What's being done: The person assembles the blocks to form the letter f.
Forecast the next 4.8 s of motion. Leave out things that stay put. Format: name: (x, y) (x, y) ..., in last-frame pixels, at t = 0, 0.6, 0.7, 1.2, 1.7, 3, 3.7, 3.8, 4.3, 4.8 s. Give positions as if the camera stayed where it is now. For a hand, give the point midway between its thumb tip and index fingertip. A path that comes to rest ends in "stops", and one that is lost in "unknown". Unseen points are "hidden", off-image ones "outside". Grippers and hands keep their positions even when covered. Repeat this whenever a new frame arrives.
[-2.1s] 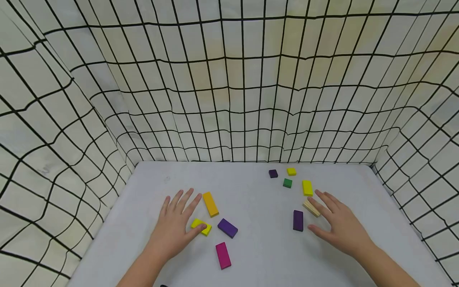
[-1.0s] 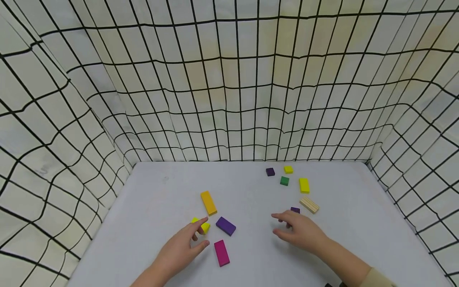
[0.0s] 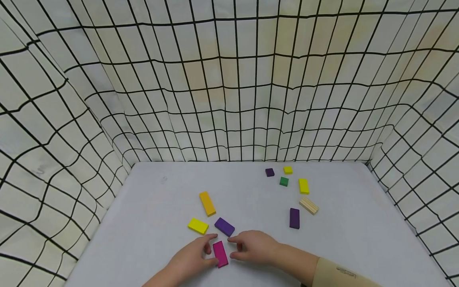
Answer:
magenta rectangular block: (220, 254) (220, 254) (220, 254) (222, 254) (222, 254) (253, 246) (258, 245) stops
left hand: (211, 248) (212, 252) (212, 252) (214, 252) (214, 252) (244, 245) stops
right hand: (220, 249) (214, 252) (215, 251) (214, 249) (215, 249) (246, 238) stops

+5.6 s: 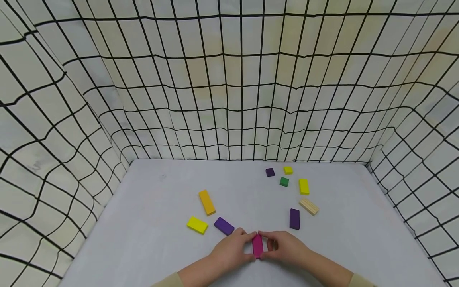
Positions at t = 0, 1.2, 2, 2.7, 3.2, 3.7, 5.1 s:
violet rectangular block: (224, 226) (224, 226) (224, 226) (226, 227) (230, 230) (230, 228) (242, 219)
left hand: (248, 245) (242, 235) (215, 221) (220, 225) (225, 230) (222, 228) (235, 216)

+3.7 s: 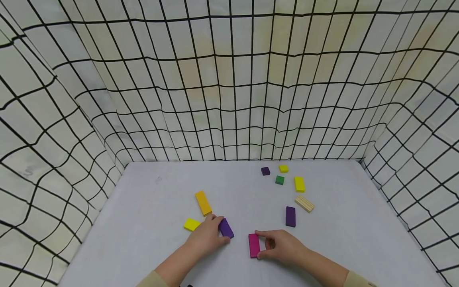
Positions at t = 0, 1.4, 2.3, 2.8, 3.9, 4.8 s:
violet rectangular block: (226, 228) (238, 218) (248, 223) stops
left hand: (219, 228) (231, 216) (241, 221) (241, 222) (242, 223) (242, 226)

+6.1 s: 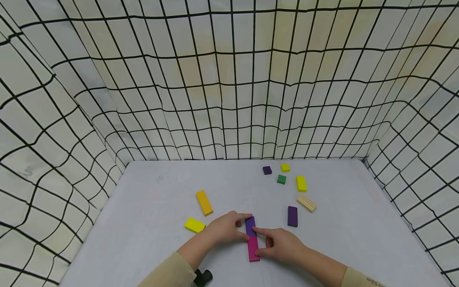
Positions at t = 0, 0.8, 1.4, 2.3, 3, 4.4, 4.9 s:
orange rectangular block: (204, 203) (204, 203) (204, 203) (204, 203) (204, 203) (209, 199) (213, 195)

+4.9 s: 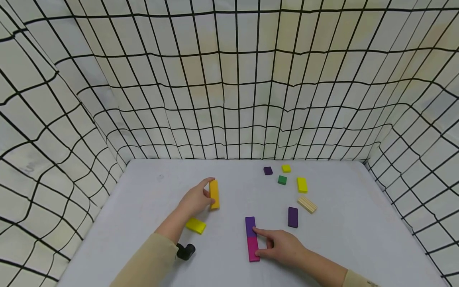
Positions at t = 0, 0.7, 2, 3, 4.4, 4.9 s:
orange rectangular block: (214, 195) (241, 196) (249, 203) stops
left hand: (206, 189) (232, 190) (241, 198) (241, 199) (220, 192) (204, 195)

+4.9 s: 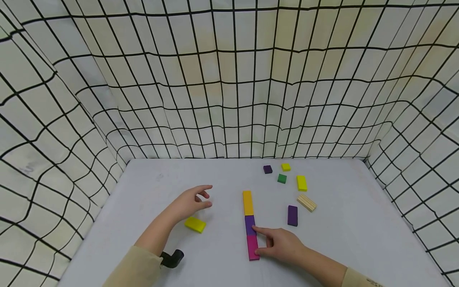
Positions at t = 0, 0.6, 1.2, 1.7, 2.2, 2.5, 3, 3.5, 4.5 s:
yellow rectangular block: (195, 224) (195, 224) (195, 224) (195, 225) (195, 224) (193, 226) (196, 221) (206, 208) (228, 200)
left hand: (204, 194) (193, 208) (189, 219) (189, 222) (190, 225) (189, 227) (193, 221) (203, 209) (222, 199)

